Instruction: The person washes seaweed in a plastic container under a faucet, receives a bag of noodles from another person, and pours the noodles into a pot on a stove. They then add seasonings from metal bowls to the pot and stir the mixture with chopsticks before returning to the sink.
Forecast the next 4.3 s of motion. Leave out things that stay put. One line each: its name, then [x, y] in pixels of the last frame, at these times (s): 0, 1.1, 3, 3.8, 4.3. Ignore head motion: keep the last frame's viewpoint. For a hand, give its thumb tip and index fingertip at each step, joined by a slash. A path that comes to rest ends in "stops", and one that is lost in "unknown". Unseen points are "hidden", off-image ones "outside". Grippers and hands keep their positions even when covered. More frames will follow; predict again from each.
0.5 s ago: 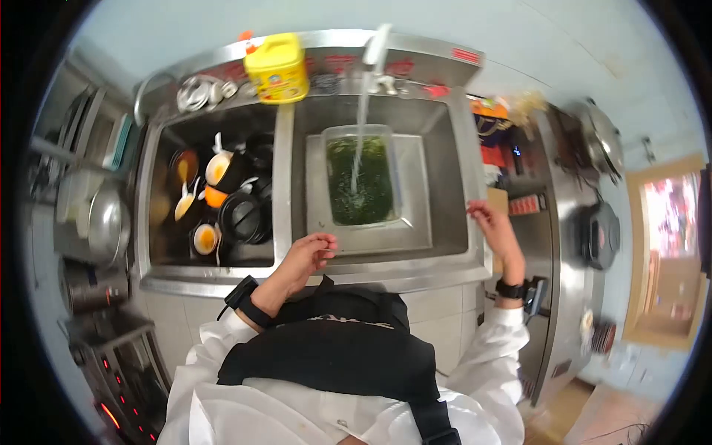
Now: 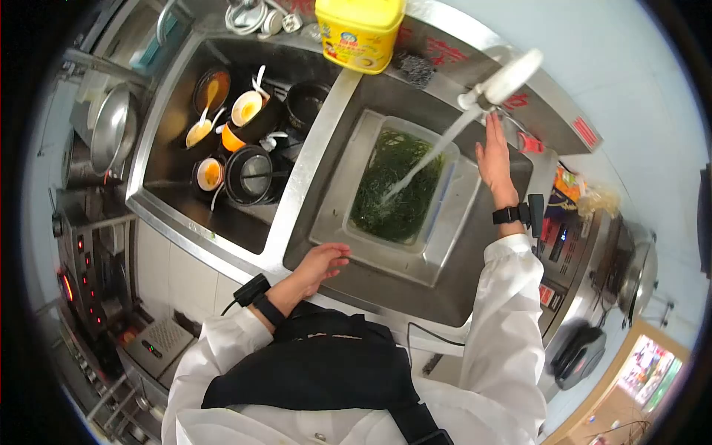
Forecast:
clear plastic container of seaweed: [398, 186] [396, 181] [177, 407] outside outside
metal faucet handle: [485, 109] [495, 120] hidden hidden hidden
left hand: [339, 251]/[347, 247] [378, 244]/[376, 245] [197, 436]/[198, 432] outside outside
right hand: [480, 144]/[488, 117] [453, 142]/[454, 132] [147, 384]/[148, 378] outside outside

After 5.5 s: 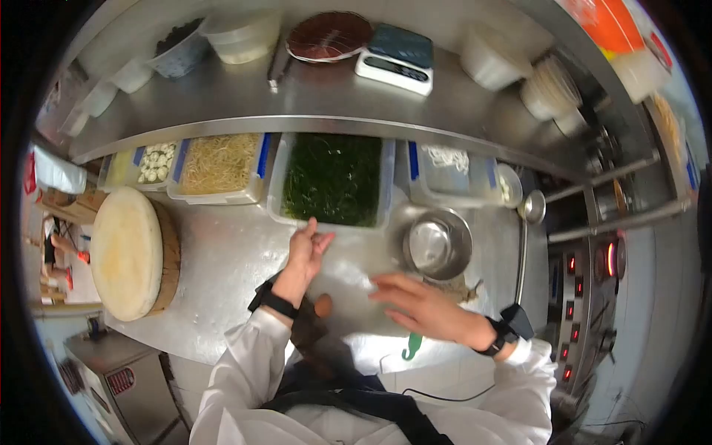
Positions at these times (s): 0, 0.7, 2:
clear plastic container of seaweed: [332, 180] [475, 376] hidden
left hand: [313, 219]/[317, 223] [411, 434]/[416, 426] [578, 418]/[578, 419]
right hand: [390, 314]/[375, 295] outside outside

